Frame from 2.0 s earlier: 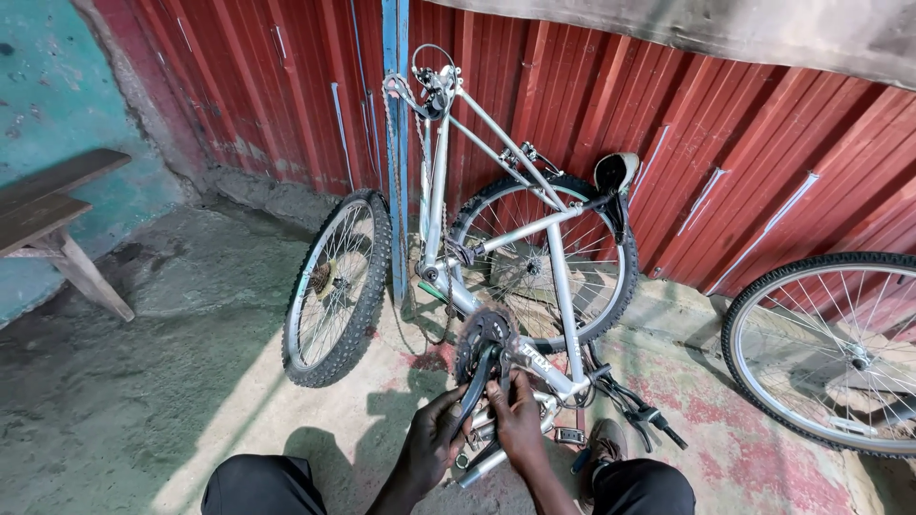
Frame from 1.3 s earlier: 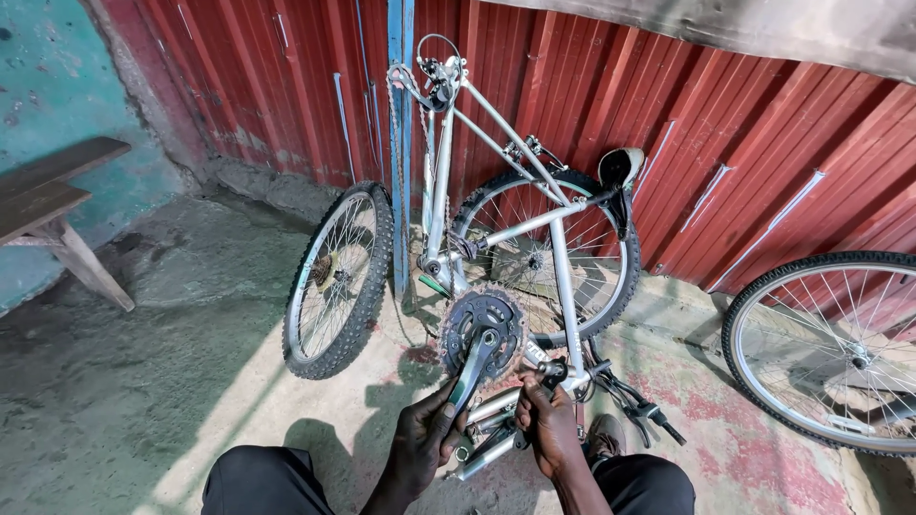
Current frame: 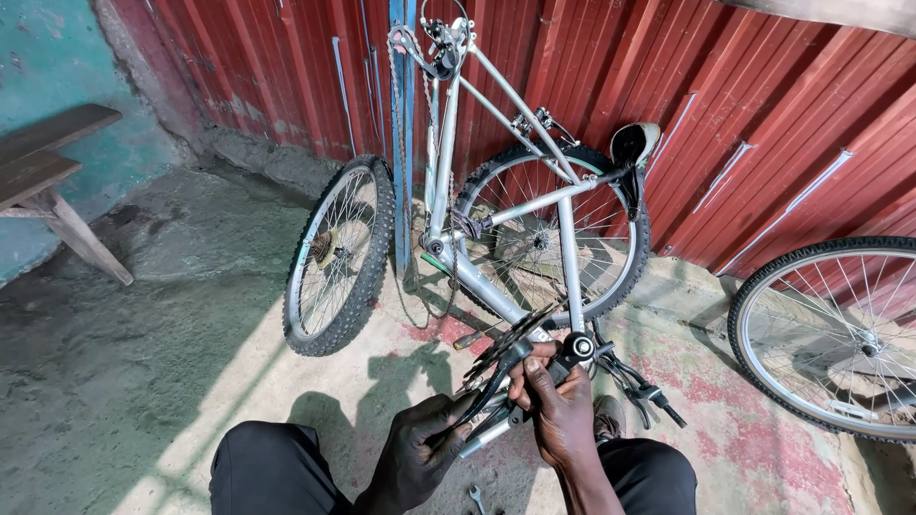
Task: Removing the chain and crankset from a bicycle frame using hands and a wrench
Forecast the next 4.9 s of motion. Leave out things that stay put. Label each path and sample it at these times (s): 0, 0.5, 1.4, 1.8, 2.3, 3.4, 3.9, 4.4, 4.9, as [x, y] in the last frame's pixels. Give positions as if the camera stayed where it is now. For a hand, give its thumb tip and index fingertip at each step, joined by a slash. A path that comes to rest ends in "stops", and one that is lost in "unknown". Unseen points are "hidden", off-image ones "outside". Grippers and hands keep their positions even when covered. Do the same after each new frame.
black crankset with chainrings: [508, 353] [513, 352] [519, 365] [519, 363] [520, 363] [284, 282] [219, 349] [162, 407] [448, 391]
black-handled ratchet wrench: [564, 363] [570, 371] [578, 382] [578, 381] [572, 380] [552, 392] [527, 460] [524, 447] [464, 454]
left hand: [466, 431]/[479, 400] [467, 436]/[485, 401] [472, 444]/[487, 410] [472, 444]/[488, 409] [473, 448]/[488, 418] [256, 361]/[245, 326] unknown
right hand: [530, 363]/[530, 352] [531, 367]/[535, 355] [542, 377]/[547, 365] [540, 376]/[544, 366] [530, 377]/[541, 368] [539, 401]/[538, 380] [530, 465]/[523, 462] [526, 443]/[524, 457] [473, 401]/[458, 419]

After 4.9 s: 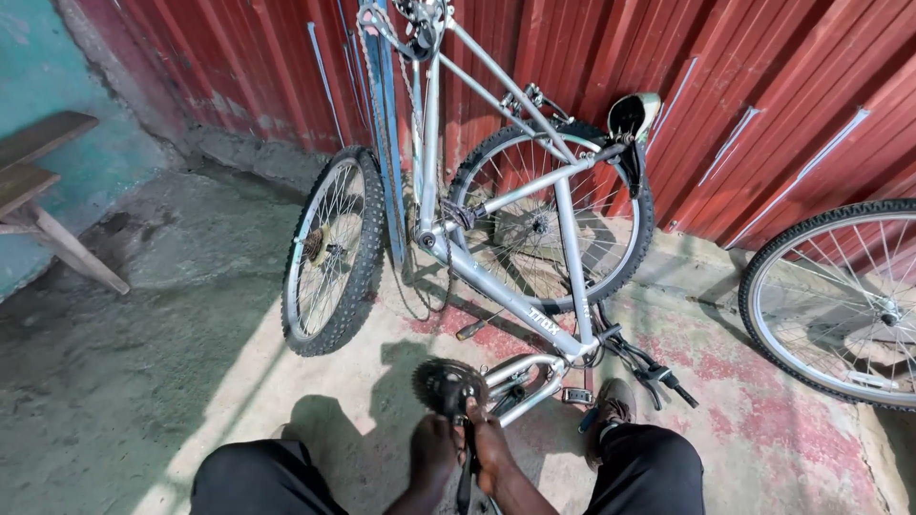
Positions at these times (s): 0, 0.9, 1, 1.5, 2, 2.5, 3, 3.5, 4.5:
black crankset with chainrings: [449, 389] [426, 376] stops
black-handled ratchet wrench: [468, 455] [442, 442] [446, 447] [465, 423] [470, 430] [450, 415] [443, 442] stops
left hand: [439, 422]/[455, 431] [397, 429]/[402, 430] [409, 422]/[411, 416] [456, 431]/[465, 422] [454, 412]/[450, 458] [466, 425]/[463, 408] [463, 411]/[477, 402] [450, 408]/[463, 392] [451, 402]/[466, 389]
right hand: [475, 400]/[461, 418] [441, 404]/[437, 419] [442, 411]/[435, 425] [480, 410]/[467, 413] [470, 431]/[465, 414] [476, 409]/[477, 418] [486, 403]/[471, 414] [472, 412]/[470, 409] [465, 411]/[474, 412]

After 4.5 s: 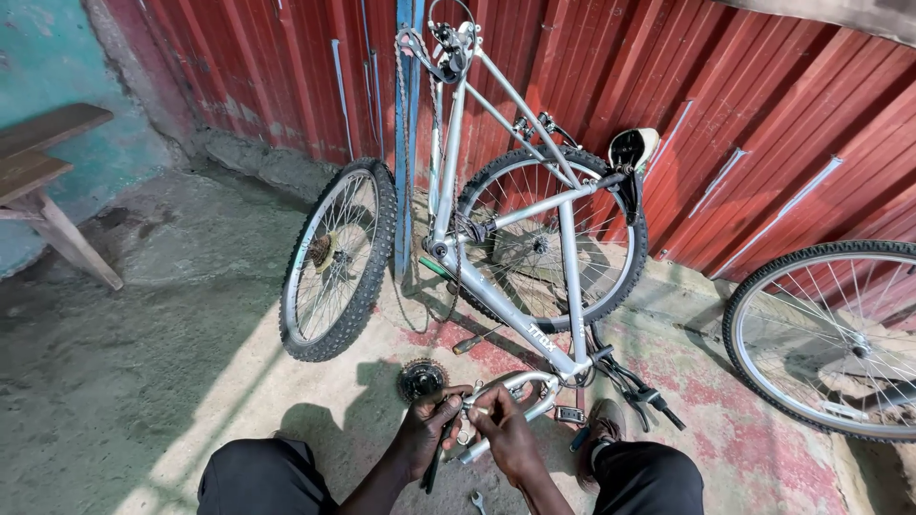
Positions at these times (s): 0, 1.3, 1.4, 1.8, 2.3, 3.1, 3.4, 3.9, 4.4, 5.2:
black-handled ratchet wrench: [441, 441] [513, 381] [525, 374] [509, 388] [471, 362] [402, 254] [422, 276] [452, 333] [485, 298] [457, 411]
knobby rear wheel with sprockets: [338, 259] [338, 259] [338, 259] [338, 259] [338, 259] [333, 269] [371, 306] [398, 364] [383, 360] [357, 416]
left hand: [457, 402]/[471, 391] [332, 362]/[330, 350] [335, 365]/[331, 352] [359, 367]/[361, 355] [464, 368]/[457, 358] [370, 290]/[369, 289] [411, 340]/[413, 307] [416, 351]/[415, 301] [376, 331]/[353, 299] [339, 358]/[303, 375]
right hand: [470, 413]/[477, 414] [511, 382]/[505, 399] [522, 376]/[510, 388] [505, 391]/[496, 400] [469, 368]/[460, 374] [373, 261]/[396, 267] [395, 292]/[421, 285] [418, 361]/[450, 340] [467, 299]/[469, 316] [469, 377]/[455, 412]

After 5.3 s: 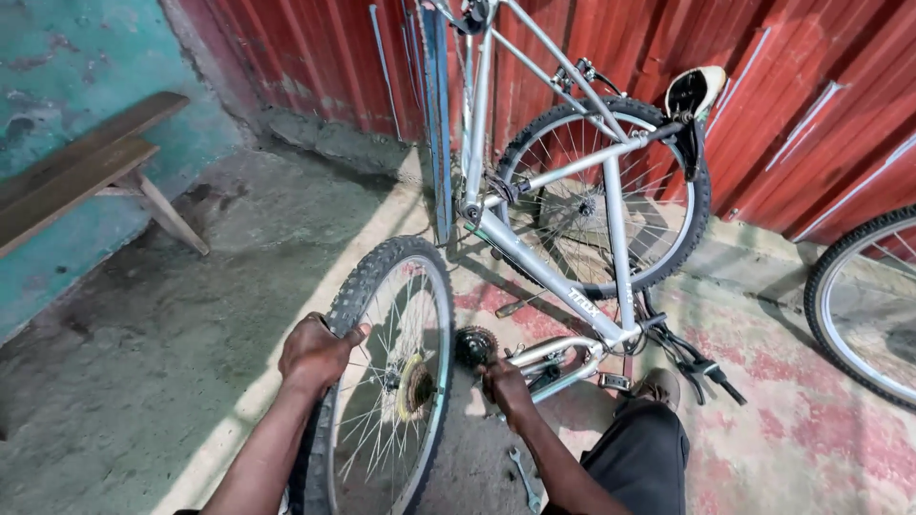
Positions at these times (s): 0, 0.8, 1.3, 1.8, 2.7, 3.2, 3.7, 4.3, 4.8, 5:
black-handled ratchet wrench: [485, 381] [466, 317] [469, 314] [455, 300] [446, 289] [474, 236] [479, 235] [477, 233] hidden hidden
knobby rear wheel with sprockets: [378, 381] [401, 349] [402, 343] [403, 350] [400, 351] [375, 341] [379, 332] [379, 328] [389, 348] [395, 351]
left hand: [364, 329]/[332, 344] [466, 326]/[457, 302] [456, 310]/[450, 297] [453, 308]/[445, 294] [445, 286]/[430, 279] [394, 309]/[395, 271] [408, 290]/[403, 278] [408, 284]/[403, 274] [390, 288]/[400, 274] [404, 290]/[407, 287]
right hand: [494, 363]/[479, 372] [477, 309]/[476, 331] [486, 299]/[477, 322] [466, 295]/[471, 303] [463, 287]/[445, 294] [474, 247]/[462, 246] [472, 242]/[481, 250] [470, 239]/[484, 244] [454, 324]/[450, 331] [442, 365]/[441, 341]

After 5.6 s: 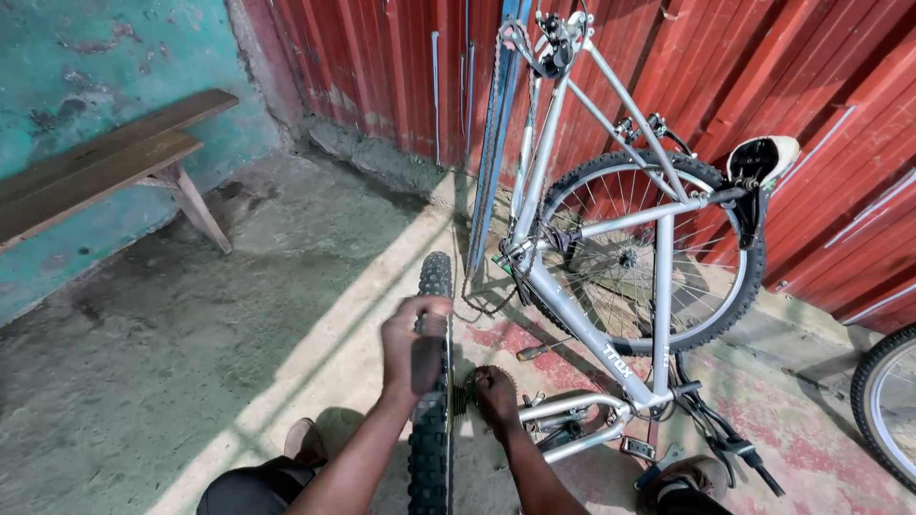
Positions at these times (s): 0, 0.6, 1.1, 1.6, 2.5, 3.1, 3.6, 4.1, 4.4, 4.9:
knobby rear wheel with sprockets: [434, 395] [445, 404] [453, 394] [441, 398] [438, 396] [438, 398] [440, 402] [422, 403] [416, 406] [410, 407]
left hand: [451, 312]/[449, 307] [406, 397]/[416, 396] [423, 394]/[429, 393] [410, 412]/[420, 398] [414, 413]/[420, 398] [413, 413]/[418, 399] [410, 418]/[422, 405] [392, 306]/[402, 295] [420, 346]/[419, 324] [410, 357]/[382, 329]
right hand: [478, 380]/[474, 378] [484, 412]/[475, 412] [497, 392]/[489, 393] [492, 409]/[484, 399] [489, 395]/[487, 408] [486, 407]/[485, 398] [476, 412]/[475, 403] [500, 453]/[502, 439] [510, 475]/[507, 475] [532, 496]/[526, 488]

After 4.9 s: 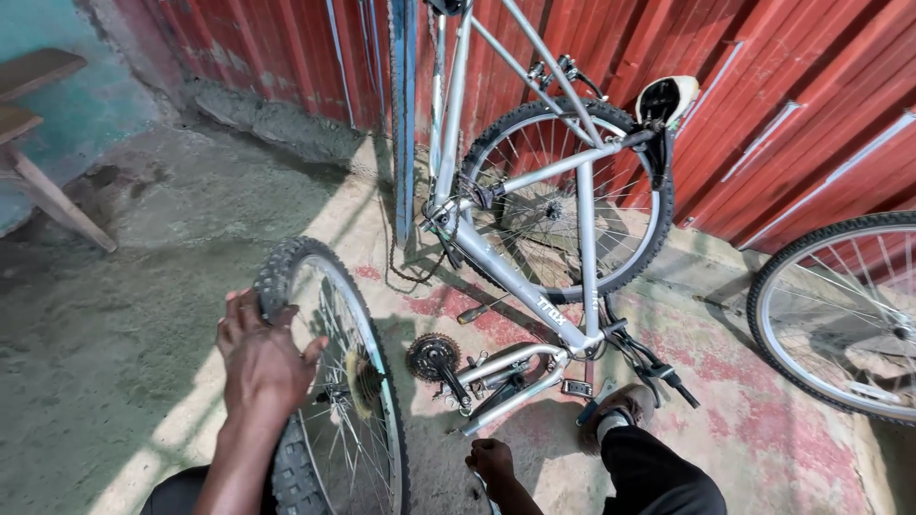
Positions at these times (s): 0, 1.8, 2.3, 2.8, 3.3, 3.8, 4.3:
black-handled ratchet wrench: hidden hidden hidden [439, 476] [439, 442] [428, 447] hidden
knobby rear wheel with sprockets: [332, 392] hidden [301, 437] [340, 403] [363, 407] [365, 411] [373, 404]

